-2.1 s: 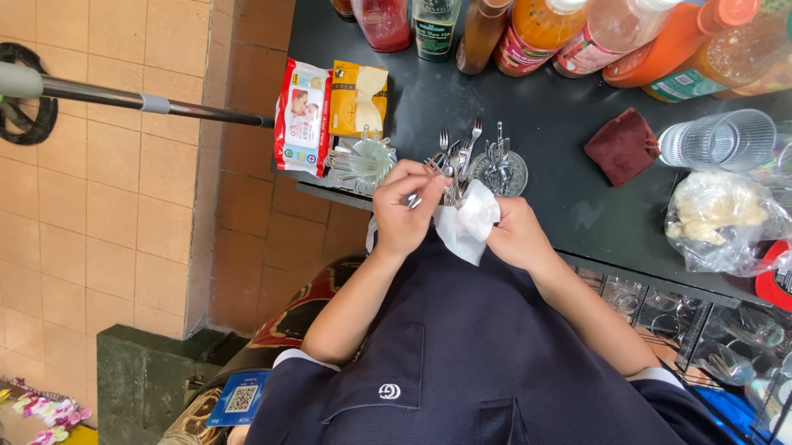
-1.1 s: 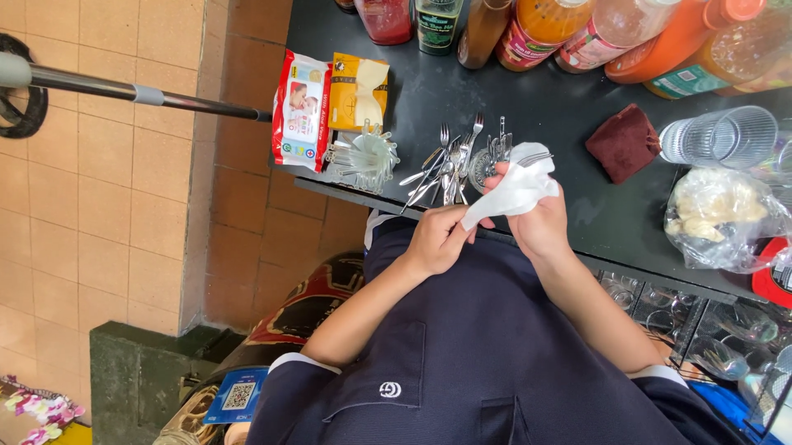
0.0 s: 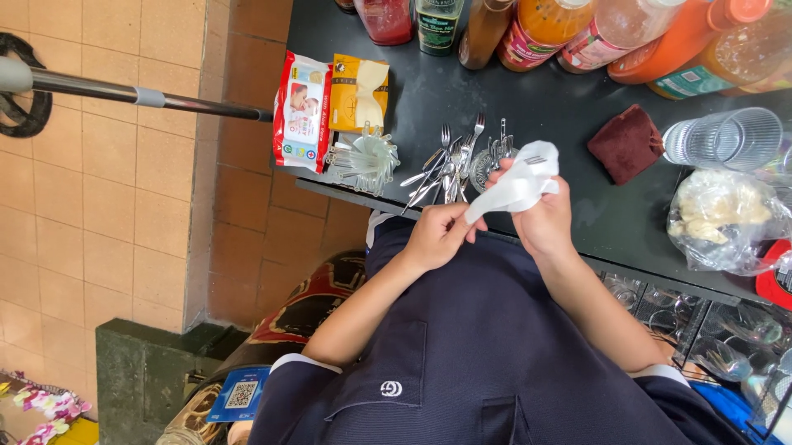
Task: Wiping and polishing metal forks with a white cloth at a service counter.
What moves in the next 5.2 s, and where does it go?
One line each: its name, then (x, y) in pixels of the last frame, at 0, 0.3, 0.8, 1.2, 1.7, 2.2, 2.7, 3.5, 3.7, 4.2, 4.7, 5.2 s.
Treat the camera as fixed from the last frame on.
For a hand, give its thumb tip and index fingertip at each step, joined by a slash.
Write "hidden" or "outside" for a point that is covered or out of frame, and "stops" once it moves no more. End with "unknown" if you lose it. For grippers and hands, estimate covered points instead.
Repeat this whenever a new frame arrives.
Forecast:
white cloth: (519, 182) (554, 174) (601, 152) (591, 155) (498, 203) (549, 187) (575, 181) (528, 168) (520, 181) (481, 196) (453, 218) (431, 238)
metal fork: (502, 188) (507, 197) (456, 180) (449, 178) (451, 166) (454, 153) (461, 148) (525, 167) (515, 182) (447, 227) (416, 238) (399, 249)
left hand: (476, 213)/(481, 227) (488, 217)/(490, 229) (451, 203)/(457, 214) (451, 188)/(452, 204) (491, 195)/(492, 179) (482, 146)/(482, 129) (483, 137)/(482, 134) (479, 203)/(476, 205) (489, 224)/(482, 226) (428, 254)/(415, 253) (394, 253)/(400, 256) (377, 263)/(383, 269)
right hand: (510, 179)/(507, 162) (547, 161)/(551, 151) (604, 138)/(606, 126) (597, 144)/(606, 126) (497, 202)/(493, 186) (552, 186)/(546, 173) (578, 180)/(572, 166) (526, 176)/(524, 156) (522, 184)/(521, 167) (466, 193)/(474, 188) (445, 214)/(446, 202) (422, 233)/(419, 224)

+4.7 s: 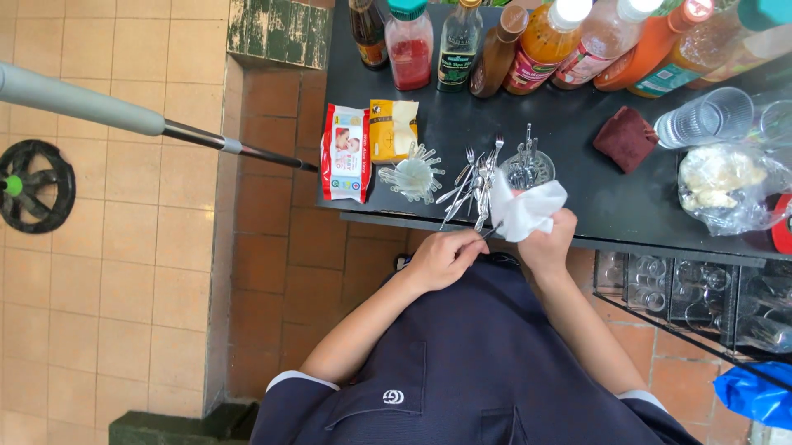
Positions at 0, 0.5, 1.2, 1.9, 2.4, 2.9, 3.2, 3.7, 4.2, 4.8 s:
white cloth: (525, 208) (508, 229) (451, 229) (442, 242) (459, 234) (462, 238) (469, 239) (451, 242) (486, 249) (536, 212)
metal fork: (499, 227) (480, 244) (433, 250) (418, 228) (434, 257) (437, 257) (437, 258) (434, 260) (454, 261) (479, 226)
left hand: (481, 244)/(484, 250) (462, 261)/(465, 268) (417, 272)/(421, 277) (406, 257)/(414, 268) (416, 277)/(417, 282) (415, 275)/(417, 281) (417, 277)/(418, 284) (423, 273)/(423, 278) (434, 275)/(436, 279) (466, 250)/(471, 259)
right hand: (517, 205)/(514, 195) (499, 225)/(493, 218) (442, 232)/(441, 218) (436, 248)/(429, 241) (451, 235)/(455, 224) (454, 238)/(454, 223) (462, 237)/(459, 231) (446, 240)/(440, 226) (479, 240)/(481, 240) (546, 205)/(535, 185)

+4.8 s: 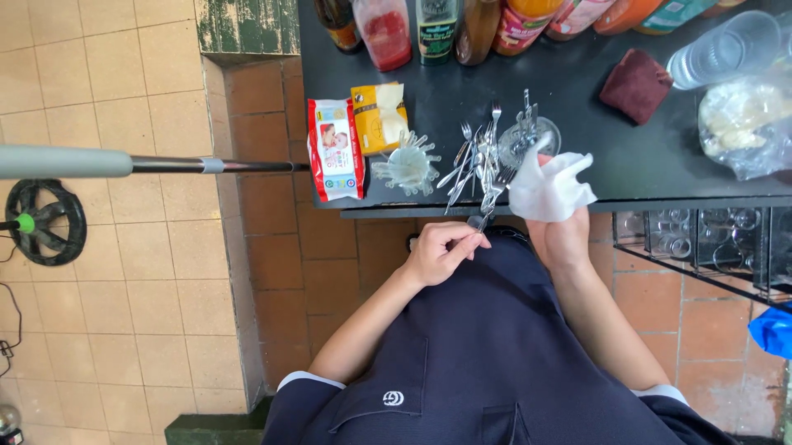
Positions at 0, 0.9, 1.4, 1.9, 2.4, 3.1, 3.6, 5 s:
white cloth: (548, 185) (580, 142) (578, 112) (537, 126) (591, 84) (599, 97) (624, 85) (629, 77)
metal fork: (489, 210) (560, 160) (555, 135) (526, 104) (567, 116) (582, 115) (587, 113) (606, 115)
left hand: (479, 237)/(485, 245) (546, 183)/(546, 188) (542, 163)/(543, 168) (533, 142)/(537, 148) (553, 146)/(550, 154) (564, 153)/(561, 159) (557, 154)/(560, 167) (587, 147)/(588, 154)
right hand: (558, 177)/(543, 156) (566, 134)/(567, 133) (572, 109)/(571, 104) (530, 134)/(522, 128) (575, 94)/(577, 77) (597, 90)/(591, 74) (613, 87)/(620, 69) (622, 78)/(608, 73)

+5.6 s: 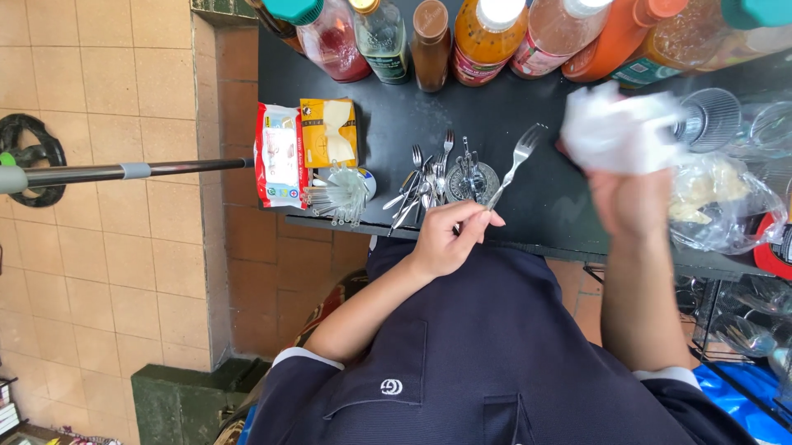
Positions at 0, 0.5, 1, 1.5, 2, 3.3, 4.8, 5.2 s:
white cloth: (619, 130) (526, 182) (626, 136) (521, 185) (566, 160) (554, 168) (422, 222) (414, 226)
metal fork: (511, 173) (528, 176) (530, 188) (526, 176) (531, 194) (517, 193) (385, 233) (378, 236)
left hand: (488, 214)/(497, 220) (499, 219)/(505, 225) (498, 227)/(502, 235) (500, 222)/(502, 223) (503, 225)/(504, 229) (497, 225)/(498, 230) (371, 255)/(378, 263) (356, 259)/(363, 266)
right hand: (646, 123)/(627, 103) (525, 178)/(515, 166) (638, 130)/(624, 115) (517, 181)/(501, 173) (556, 153)/(544, 133) (543, 164)/(541, 154) (420, 209)/(420, 204) (410, 209)/(410, 208)

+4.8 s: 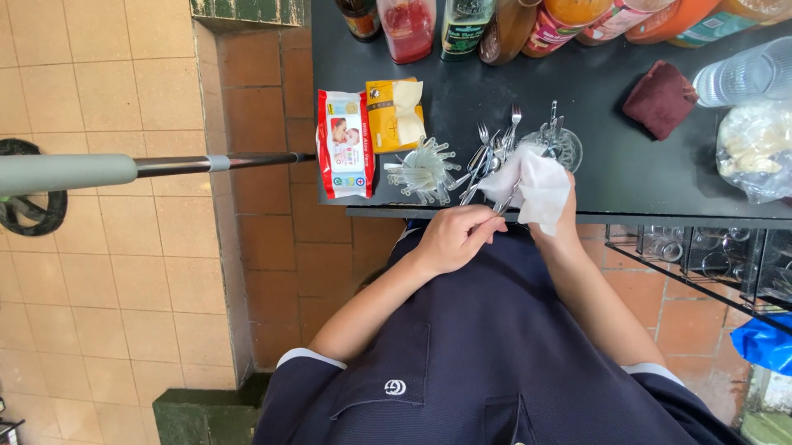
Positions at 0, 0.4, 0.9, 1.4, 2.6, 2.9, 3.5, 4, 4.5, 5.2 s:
white cloth: (530, 185) (531, 188) (512, 194) (522, 183) (471, 209) (506, 204) (488, 209) (547, 179) (606, 169) (620, 165)
metal fork: (511, 195) (504, 199) (487, 204) (483, 201) (481, 189) (487, 214) (498, 198) (510, 216) (581, 181) (654, 124)
left hand: (499, 220)/(500, 230) (481, 226)/(483, 235) (465, 232)/(469, 239) (455, 232)/(458, 239) (462, 231)/(465, 234) (471, 241)/(474, 246) (474, 238)/(474, 230) (486, 245)/(489, 247) (559, 209)/(563, 213) (627, 178)/(626, 182)
right hand: (529, 171)/(525, 166) (526, 169)/(524, 169) (509, 179)/(508, 177) (518, 167)/(518, 159) (481, 198)/(463, 195) (508, 184)/(496, 173) (486, 208)/(476, 204) (545, 174)/(544, 161) (601, 155)/(593, 152) (623, 167)/(601, 154)

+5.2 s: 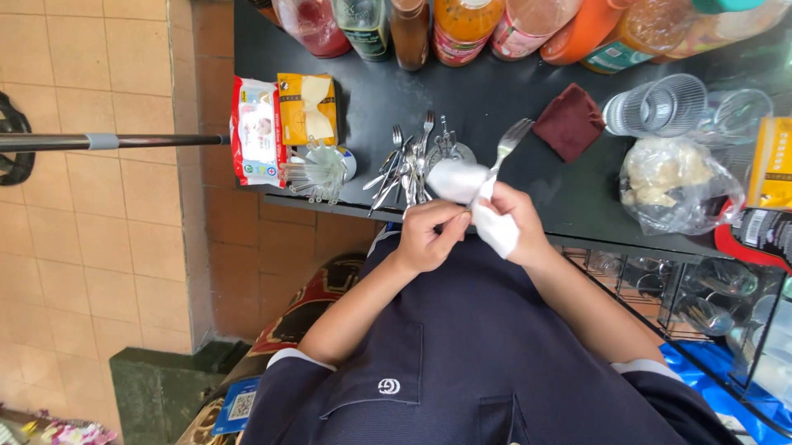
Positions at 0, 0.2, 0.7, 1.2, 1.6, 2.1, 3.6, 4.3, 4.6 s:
white cloth: (476, 200) (468, 200) (431, 185) (415, 160) (390, 188) (405, 168) (418, 234) (407, 209) (449, 194)
metal fork: (496, 167) (481, 165) (412, 201) (396, 200) (384, 163) (391, 200) (365, 201) (384, 212) (399, 212)
left hand: (467, 216)/(471, 218) (456, 218)/(458, 222) (400, 227)/(406, 231) (384, 229)/(387, 235) (377, 217)/(382, 218) (381, 228)/(384, 234) (375, 212)/(381, 202) (394, 220)/(399, 202) (397, 225)/(395, 224)
right hand: (477, 203)/(463, 188) (467, 192)/(457, 188) (432, 162)/(427, 160) (416, 141)/(409, 139) (396, 175)/(390, 165) (409, 148)/(400, 138) (412, 207)/(406, 210) (400, 201)/(395, 195) (457, 167)/(440, 165)

